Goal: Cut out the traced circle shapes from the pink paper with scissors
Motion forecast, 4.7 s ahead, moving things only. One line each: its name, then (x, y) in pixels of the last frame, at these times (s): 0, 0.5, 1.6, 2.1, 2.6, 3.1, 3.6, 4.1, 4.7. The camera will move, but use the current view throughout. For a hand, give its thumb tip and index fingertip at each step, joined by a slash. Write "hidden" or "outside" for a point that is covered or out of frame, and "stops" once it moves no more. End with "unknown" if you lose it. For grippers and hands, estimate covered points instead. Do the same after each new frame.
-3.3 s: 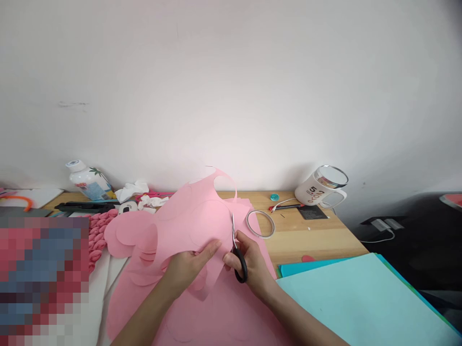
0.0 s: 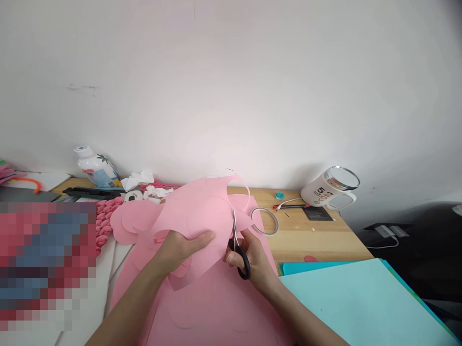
black-handled scissors: (238, 246) (237, 247) (236, 248) (247, 238) (237, 245) stops
pink paper sheet with circular cutouts: (201, 219) (201, 220) (201, 219) (213, 216) (210, 219) stops
left hand: (214, 233)/(203, 246) (213, 237)/(198, 252) (207, 238)/(179, 255) (218, 244)/(225, 235) unknown
right hand: (220, 255)/(227, 235) (220, 262)/(237, 244) (220, 260)/(229, 251) (234, 242)/(239, 250) (217, 251)/(227, 245) (223, 250)/(229, 228) (222, 250)/(230, 227) (222, 249)/(231, 226) (222, 247)/(231, 232)

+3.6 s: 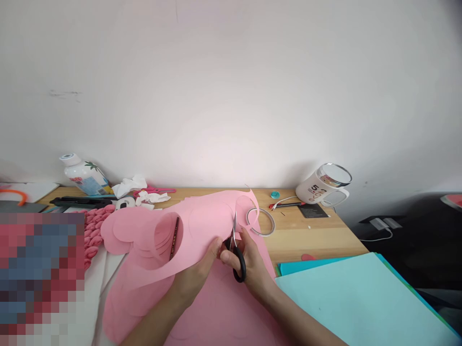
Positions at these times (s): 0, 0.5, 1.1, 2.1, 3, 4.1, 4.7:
left hand: (222, 238)/(223, 233) (221, 239)/(223, 235) (221, 238)/(226, 250) (220, 239)/(218, 231) (222, 239)/(225, 255) (220, 239)/(219, 241) (216, 240)/(216, 239)

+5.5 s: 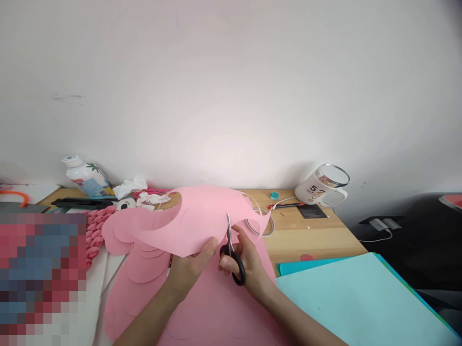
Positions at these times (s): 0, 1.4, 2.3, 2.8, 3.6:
right hand: (215, 260)/(224, 228) (215, 263)/(225, 242) (214, 261)/(222, 243) (212, 262)/(218, 244) (215, 262)/(218, 255)

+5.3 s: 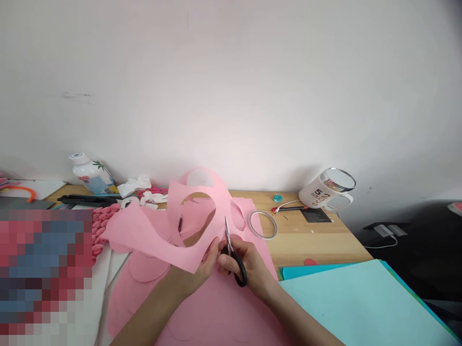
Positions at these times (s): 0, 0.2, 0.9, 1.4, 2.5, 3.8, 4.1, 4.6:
pink paper sheet with circular cutouts: hidden (198, 229) (214, 217) (212, 218) (215, 217) (218, 218) stops
right hand: (216, 259)/(219, 259) (216, 263)/(220, 259) (224, 262)/(225, 265) (227, 257)/(226, 264) (220, 262)/(225, 259) (219, 266)/(228, 260) (222, 267)/(228, 258) (222, 262)/(226, 260)

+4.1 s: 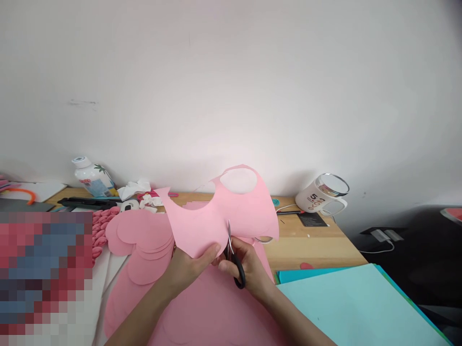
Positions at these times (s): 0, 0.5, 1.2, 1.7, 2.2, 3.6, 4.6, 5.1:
left hand: (217, 244)/(214, 252) (216, 244)/(213, 256) (215, 242)/(209, 249) (216, 240)/(214, 246) (216, 244)/(215, 244) (216, 245)/(215, 250) (215, 244)/(212, 247) (217, 243)/(218, 240)
right hand: (218, 270)/(225, 261) (219, 264)/(223, 263) (217, 260)/(227, 265) (215, 261)/(221, 264) (215, 265)/(216, 263) (216, 262)/(218, 262) (213, 264)/(216, 263) (216, 263)/(220, 263)

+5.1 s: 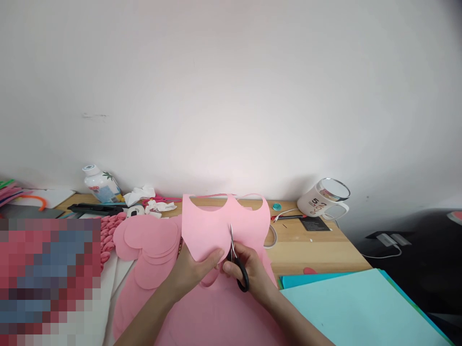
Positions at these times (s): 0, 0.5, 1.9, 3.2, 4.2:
black-handled scissors: (235, 258) (234, 258) (240, 293) outside (246, 270)
pink paper sheet with circular cutouts: (225, 224) (225, 225) (225, 260) (252, 340) (235, 241)
left hand: (222, 248)/(223, 245) (220, 249)/(217, 252) (227, 289)/(227, 304) outside (233, 264)/(224, 281)
right hand: (221, 267)/(225, 268) (222, 269)/(225, 266) (223, 304)/(231, 300) outside/(240, 345) (237, 277)/(238, 279)

